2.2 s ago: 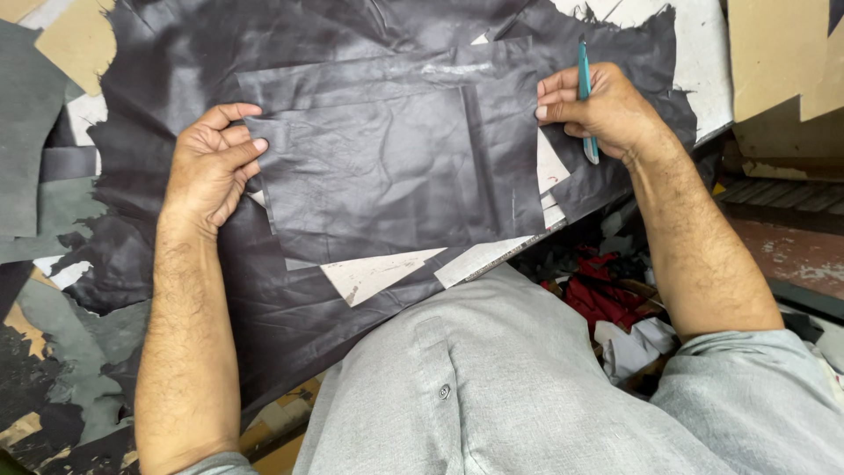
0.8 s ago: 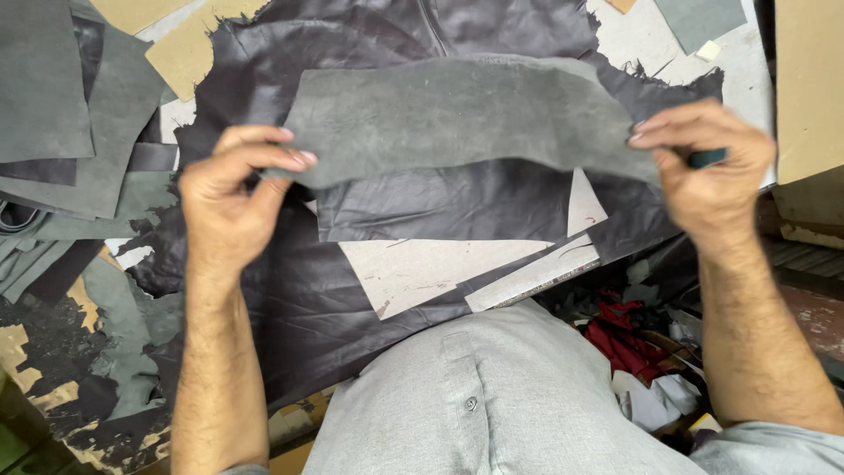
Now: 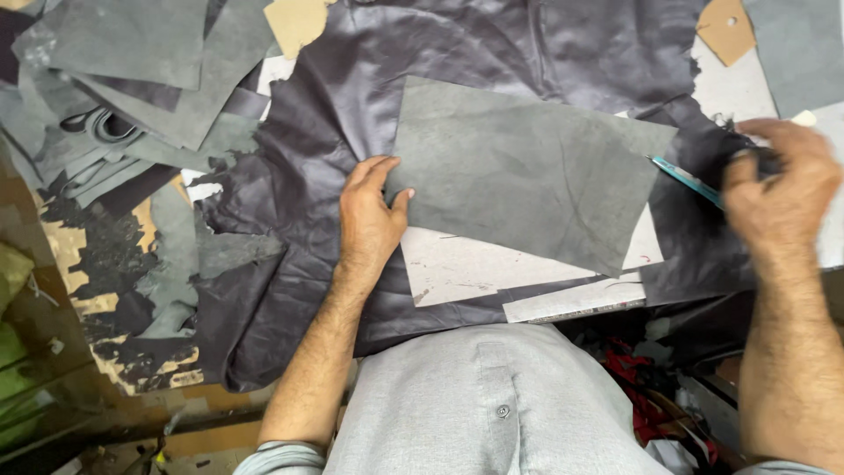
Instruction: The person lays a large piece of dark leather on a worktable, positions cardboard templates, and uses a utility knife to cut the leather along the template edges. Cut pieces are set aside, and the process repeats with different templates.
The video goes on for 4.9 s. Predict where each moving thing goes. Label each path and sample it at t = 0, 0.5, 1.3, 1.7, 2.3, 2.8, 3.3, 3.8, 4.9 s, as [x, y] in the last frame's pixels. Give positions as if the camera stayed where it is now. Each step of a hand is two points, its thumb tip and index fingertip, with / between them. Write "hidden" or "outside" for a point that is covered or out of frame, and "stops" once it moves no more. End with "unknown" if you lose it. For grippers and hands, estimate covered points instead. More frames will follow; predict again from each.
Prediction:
rectangular leather panel with grey suede back: [527, 172] [531, 158] [531, 158] [531, 158] [531, 158] [531, 158] [533, 183] [434, 200] outside
teal utility knife: [691, 183] [691, 183] [691, 183] [691, 183] [691, 183] [683, 173] [674, 162] [701, 184] [773, 88]
small white chalk piece: [804, 119] [633, 128] [404, 141] [390, 139] [394, 123] [639, 60] stops
left hand: [410, 192]/[396, 159] [395, 191]/[379, 152] [389, 185]/[362, 65] [389, 183]/[357, 58] [390, 179]/[356, 54] [417, 173]/[366, 108] [425, 181]/[401, 149] [365, 222]/[396, 154] [141, 111]/[70, 114]
right hand: [749, 161]/[745, 139] [785, 107]/[772, 105] [393, 146]/[384, 132] [376, 135]/[371, 122] [378, 118]/[373, 106] [637, 94]/[646, 70] [683, 173]/[687, 150] [685, 174]/[688, 155] [778, 111]/[772, 85]

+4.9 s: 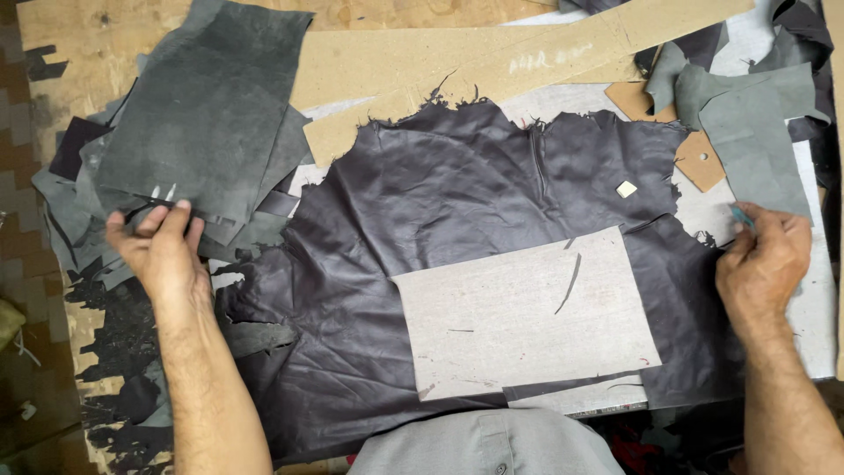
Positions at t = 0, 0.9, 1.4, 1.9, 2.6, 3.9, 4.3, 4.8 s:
teal utility knife: [745, 220] [763, 224] [773, 226] stops
large dark leather hide with ragged edges: [455, 198] [455, 198] [455, 198] [455, 198] [460, 189] [443, 193] [507, 229] [474, 278]
left hand: [183, 215]/[120, 215] [220, 395]/[207, 402] [240, 385]/[228, 386] [252, 366]/[207, 362] [245, 359]/[214, 349] [595, 174]/[582, 163] [237, 303]/[216, 312] [407, 378]/[389, 351]
right hand: [751, 242]/[743, 220] [738, 226]/[758, 214] unknown

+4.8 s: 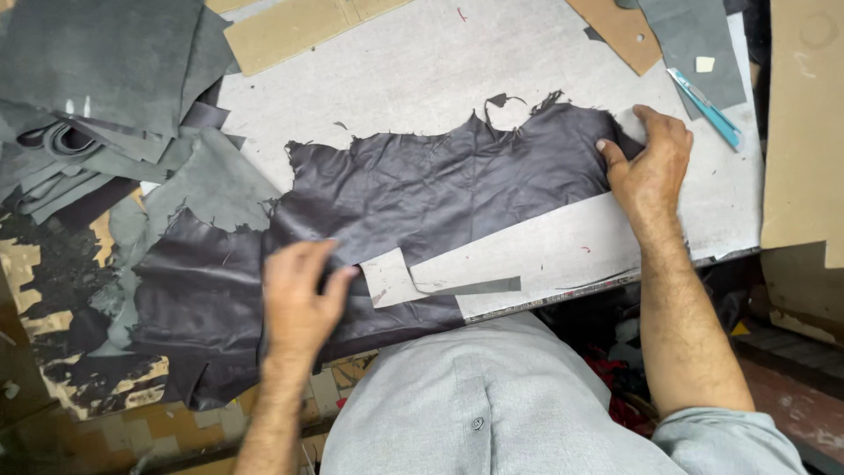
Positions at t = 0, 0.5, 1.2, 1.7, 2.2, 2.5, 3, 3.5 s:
large dark leather hide with ragged edges: [422, 191] [431, 194] [514, 142] stops
dark rectangular leather strip: outside outside outside outside outside [483, 197] [516, 227] [527, 211]
left hand: [350, 276]/[330, 250] [437, 274]/[436, 246] [448, 221]/[446, 198] [459, 203]/[454, 182] [458, 201]/[451, 177] [481, 222]/[482, 191] [440, 242]/[429, 231] [432, 238]/[420, 229]
right hand: [605, 149]/[635, 118] [633, 141]/[648, 122] [414, 293]/[396, 222] outside outside [510, 183]/[481, 168] [610, 215]/[601, 206] [622, 169]/[635, 153]

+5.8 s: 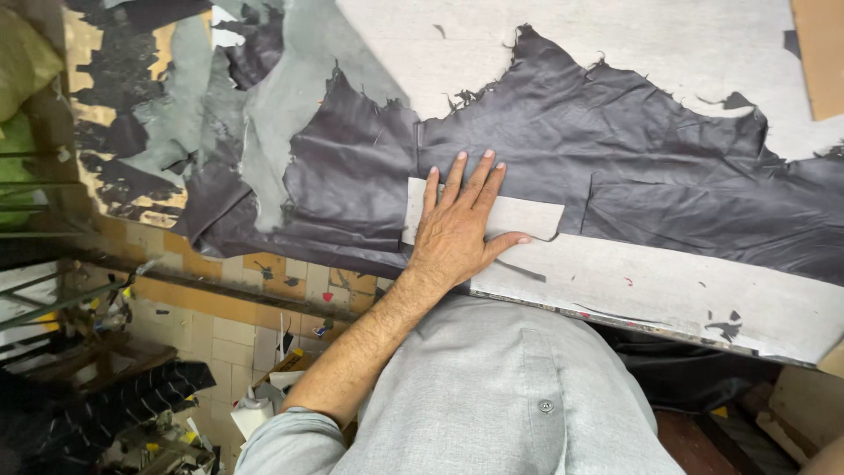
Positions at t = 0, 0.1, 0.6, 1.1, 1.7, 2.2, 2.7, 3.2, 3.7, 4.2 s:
large dark leather hide with ragged edges: [607, 139] [607, 139] [607, 139] [607, 139] [611, 133] [636, 137] [642, 135] [643, 134] [644, 133] [634, 123]
left hand: [528, 242]/[498, 169] [537, 239]/[502, 162] [534, 240]/[491, 145] [530, 254]/[500, 159] [497, 182]/[460, 110] [490, 164]/[478, 120] [477, 164]/[491, 122] [478, 162]/[494, 116] [477, 165]/[492, 117] [417, 139]/[416, 93]
right hand: [778, 232]/[811, 211] [791, 244]/[827, 223] [719, 234]/[759, 220] [721, 230]/[759, 214] [701, 217]/[718, 204] [525, 172]/[537, 124] [526, 176]/[537, 128] [524, 172]/[536, 128] [524, 175]/[537, 128] [555, 184]/[571, 145]

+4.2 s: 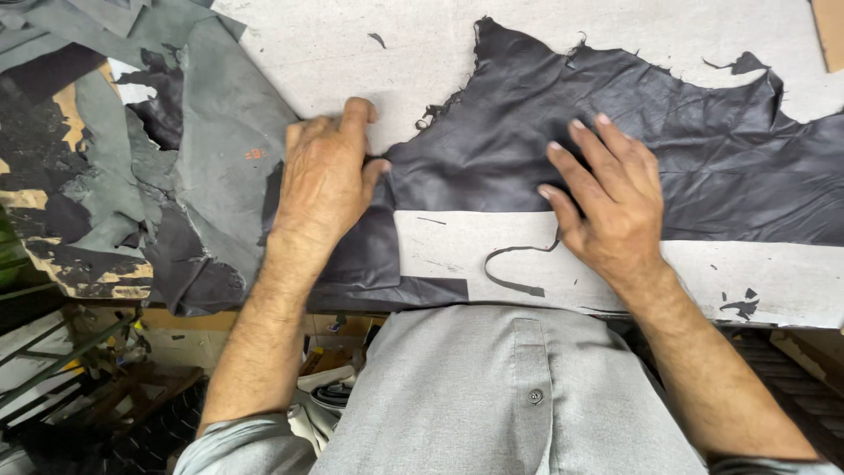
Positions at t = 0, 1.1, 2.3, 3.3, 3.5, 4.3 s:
large dark leather hide with ragged edges: [620, 119] [593, 126] stops
dark rectangular leather strip: [732, 205] [606, 275] [556, 180] [550, 183] [549, 181] [556, 174]
left hand: [380, 164]/[367, 116] [488, 278]/[496, 263] [411, 178]/[373, 154] [429, 213]/[430, 203] [431, 211]/[430, 202] [441, 216]/[431, 200]
right hand: [540, 189]/[551, 148] [543, 303]/[547, 285] [696, 152]/[697, 157] [698, 164]/[699, 160] [695, 158]/[697, 157] [702, 155]/[703, 147]

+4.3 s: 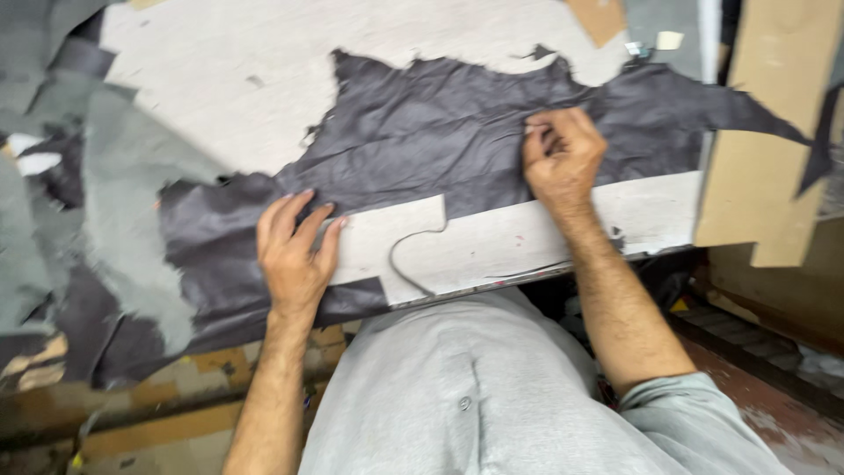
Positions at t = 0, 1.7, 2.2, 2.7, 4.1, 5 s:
slim silver pen: hidden outside hidden hidden [361, 147] [479, 121]
left hand: [341, 219]/[328, 206] [492, 259]/[471, 168] [490, 246]/[465, 158] [444, 224]/[394, 167] [362, 190]/[340, 170] [372, 190]/[325, 165]
right hand: [538, 125]/[534, 118] [706, 46]/outside unknown

